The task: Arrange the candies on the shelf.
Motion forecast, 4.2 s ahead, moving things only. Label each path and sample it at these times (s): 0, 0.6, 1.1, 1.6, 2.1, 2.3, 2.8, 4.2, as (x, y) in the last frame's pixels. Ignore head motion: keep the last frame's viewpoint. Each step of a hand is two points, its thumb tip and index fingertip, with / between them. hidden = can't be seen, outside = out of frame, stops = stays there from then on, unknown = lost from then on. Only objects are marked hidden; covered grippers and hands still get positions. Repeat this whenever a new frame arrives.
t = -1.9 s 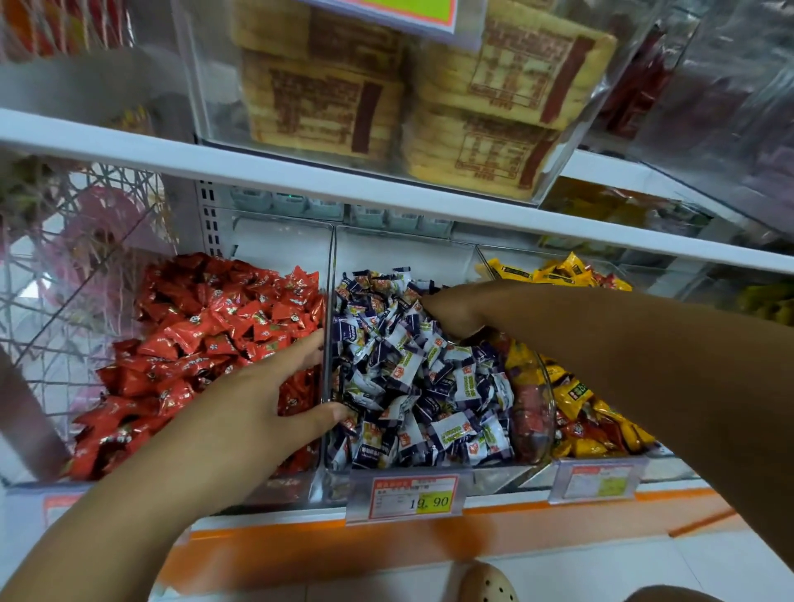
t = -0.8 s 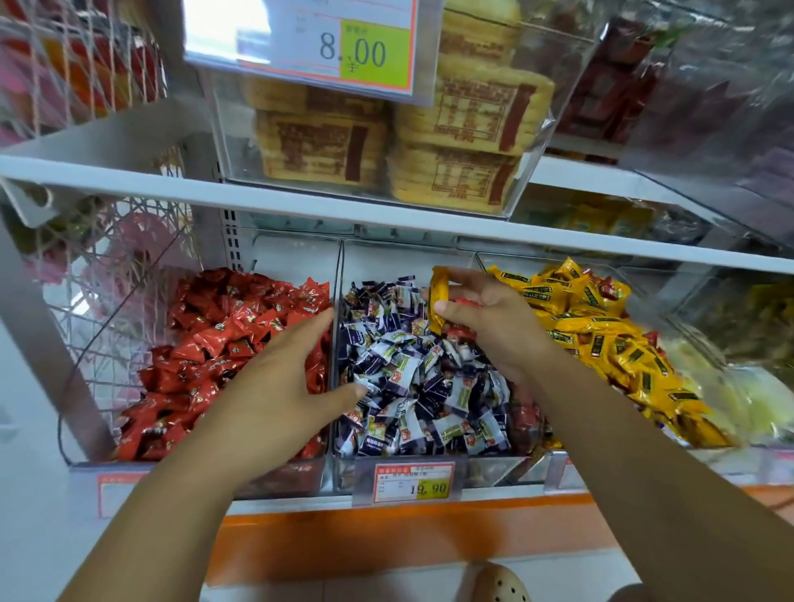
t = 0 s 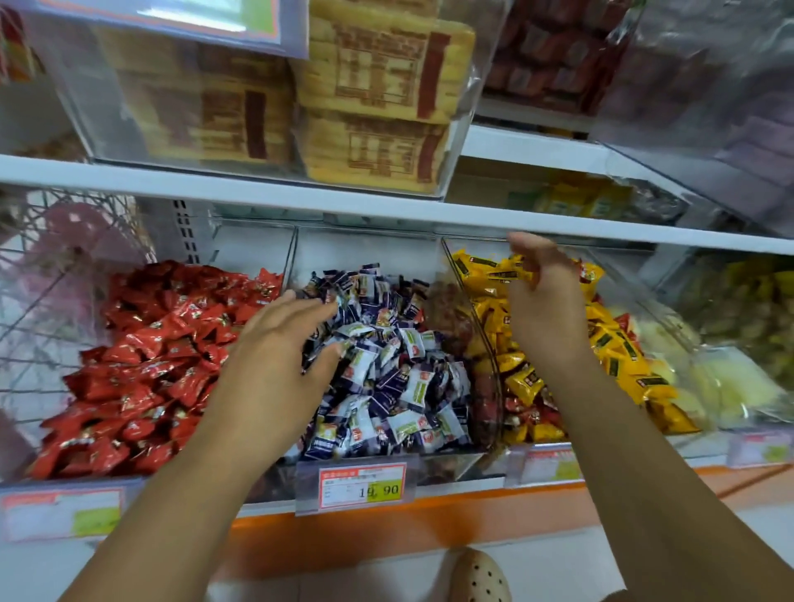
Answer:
red wrapped candy: (360, 304) (308, 290) hidden hidden hidden hidden hidden hidden
left hand: (341, 341)/(340, 292) (296, 307)/(296, 275) (289, 355)/(278, 299) (286, 374)/(277, 300) (286, 375)/(279, 306) (286, 376)/(280, 307) (285, 374)/(279, 305) (299, 375)/(287, 309)
right hand: (526, 286)/(507, 239) (370, 294)/(358, 265) (379, 354)/(353, 298) (354, 346)/(348, 316) (310, 437)/(294, 382) (322, 374)/(307, 332) (341, 418)/(296, 415) (507, 326)/(510, 318)

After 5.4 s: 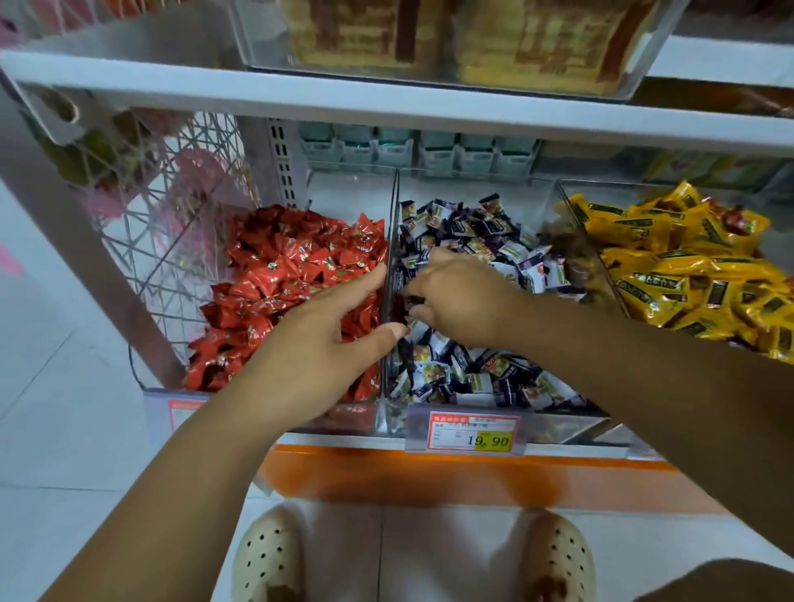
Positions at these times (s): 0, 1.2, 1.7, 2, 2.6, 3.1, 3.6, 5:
red wrapped candy: hidden hidden hidden (499, 338) (475, 317) (454, 299) (432, 280) (434, 267)
left hand: (402, 324)/(390, 253) (415, 294)/(413, 270) (405, 326)/(388, 262) (403, 327)/(395, 264) (406, 328)/(399, 263) (475, 324)/(446, 278) (427, 292)/(418, 280) (436, 284)/(435, 245)
right hand: (403, 310)/(403, 296) (426, 298)/(416, 311) (458, 375)/(428, 315) (435, 303)/(428, 273) (474, 336)/(477, 317) (456, 295)/(451, 275) (497, 306)/(484, 309) (473, 279)/(477, 233)

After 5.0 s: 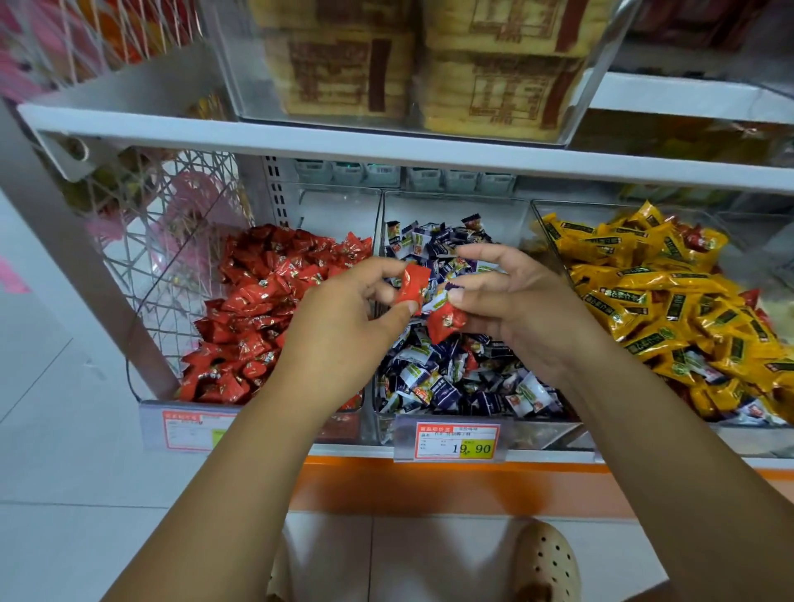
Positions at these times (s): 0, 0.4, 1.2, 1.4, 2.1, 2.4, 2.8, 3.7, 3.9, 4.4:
red wrapped candy: (413, 284) (410, 296) (343, 280) (324, 278) (249, 295) hidden hidden hidden hidden hidden
red wrapped candy: (444, 323) (427, 305) (372, 277) (353, 273) hidden hidden hidden hidden hidden hidden
left hand: (414, 300)/(413, 265) (438, 316)/(433, 273) (375, 283)/(377, 267) (353, 278)/(357, 268) (271, 298)/(267, 269) (312, 287)/(313, 255) (392, 350)/(394, 271) (386, 350)/(395, 272) (383, 353)/(391, 273) (383, 345)/(395, 269)
right hand: (448, 295)/(452, 252) (437, 294)/(440, 271) (459, 364)/(443, 334) (460, 348)/(452, 339) (345, 268)/(339, 253) (469, 282)/(449, 276) (479, 403)/(442, 322) (469, 373)/(433, 351) (515, 352)/(461, 344) (488, 330)/(458, 325)

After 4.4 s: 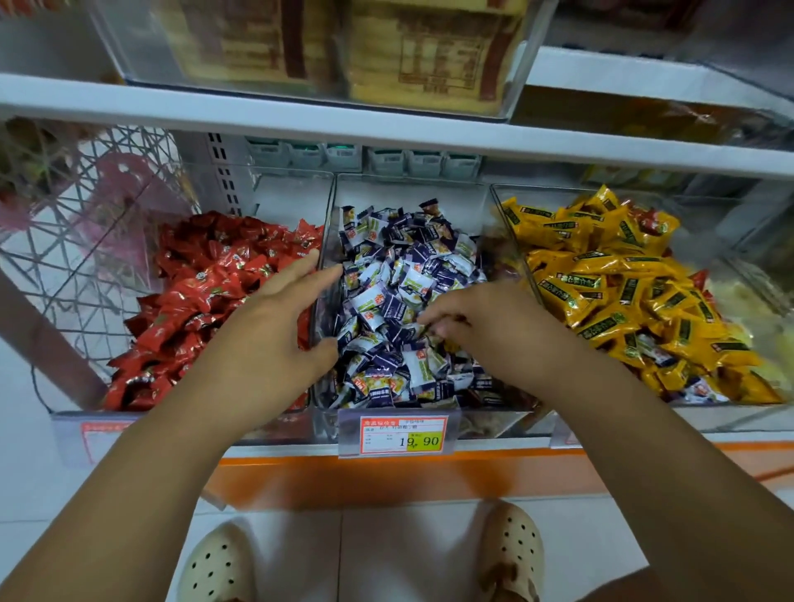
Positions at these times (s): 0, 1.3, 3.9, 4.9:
red wrapped candy: hidden hidden (461, 359) (461, 281)
left hand: (334, 339)/(344, 258) (511, 318)/(518, 287) (342, 371)/(360, 290) (428, 325)/(414, 263)
right hand: (445, 320)/(415, 315) (690, 244)/(689, 238) (480, 385)/(443, 370) (439, 299)/(425, 264)

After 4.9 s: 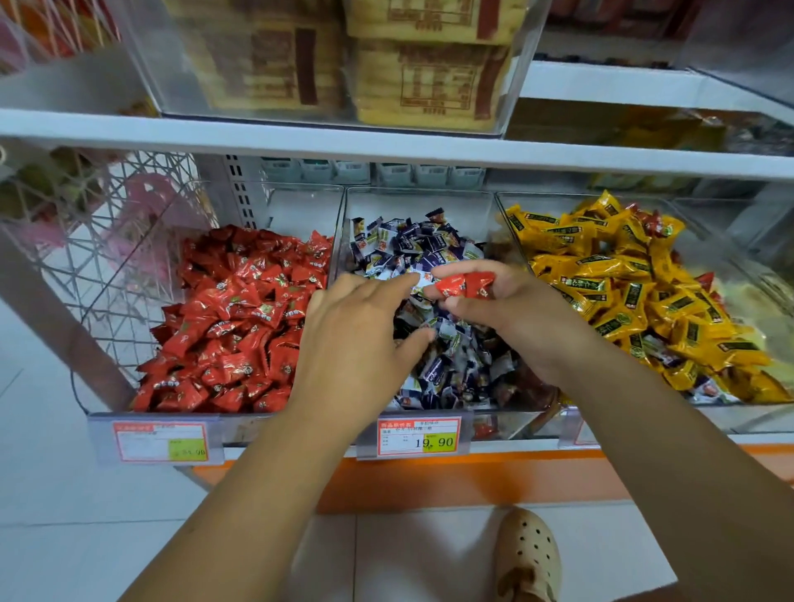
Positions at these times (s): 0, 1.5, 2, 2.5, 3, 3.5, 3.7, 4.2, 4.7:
red wrapped candy: hidden hidden hidden hidden (455, 372) (401, 323) (384, 315) hidden hidden
left hand: (434, 329)/(419, 269) (351, 346)/(362, 279) (348, 348)/(365, 284) (349, 347)/(361, 284) (358, 348)/(362, 282) (406, 345)/(407, 292) (396, 337)/(397, 280) (252, 298)/(236, 259) (346, 344)/(346, 265)
right hand: (444, 303)/(430, 270) (494, 388)/(472, 394) (501, 411)/(463, 405) (466, 414)/(463, 410) (455, 374)/(432, 361) (404, 330)/(402, 302) (389, 321)/(385, 296) (426, 333)/(419, 332) (424, 373)/(395, 357)

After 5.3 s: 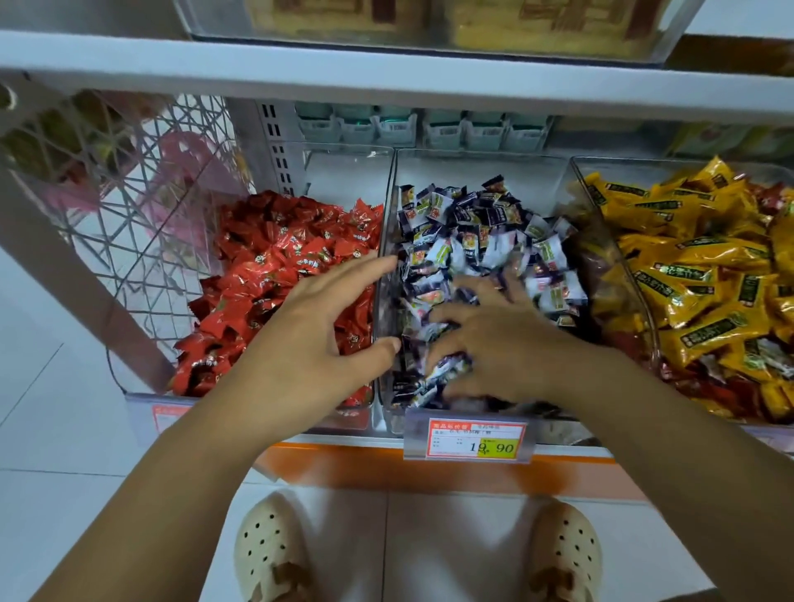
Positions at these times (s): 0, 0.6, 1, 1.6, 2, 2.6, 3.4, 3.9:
right hand: (439, 384)/(418, 364) (435, 393)/(381, 395) (420, 366)/(404, 339) (471, 294)/(447, 269) (461, 377)/(420, 303) (472, 268)/(487, 214) (471, 390)/(454, 297) (451, 304)/(439, 263)

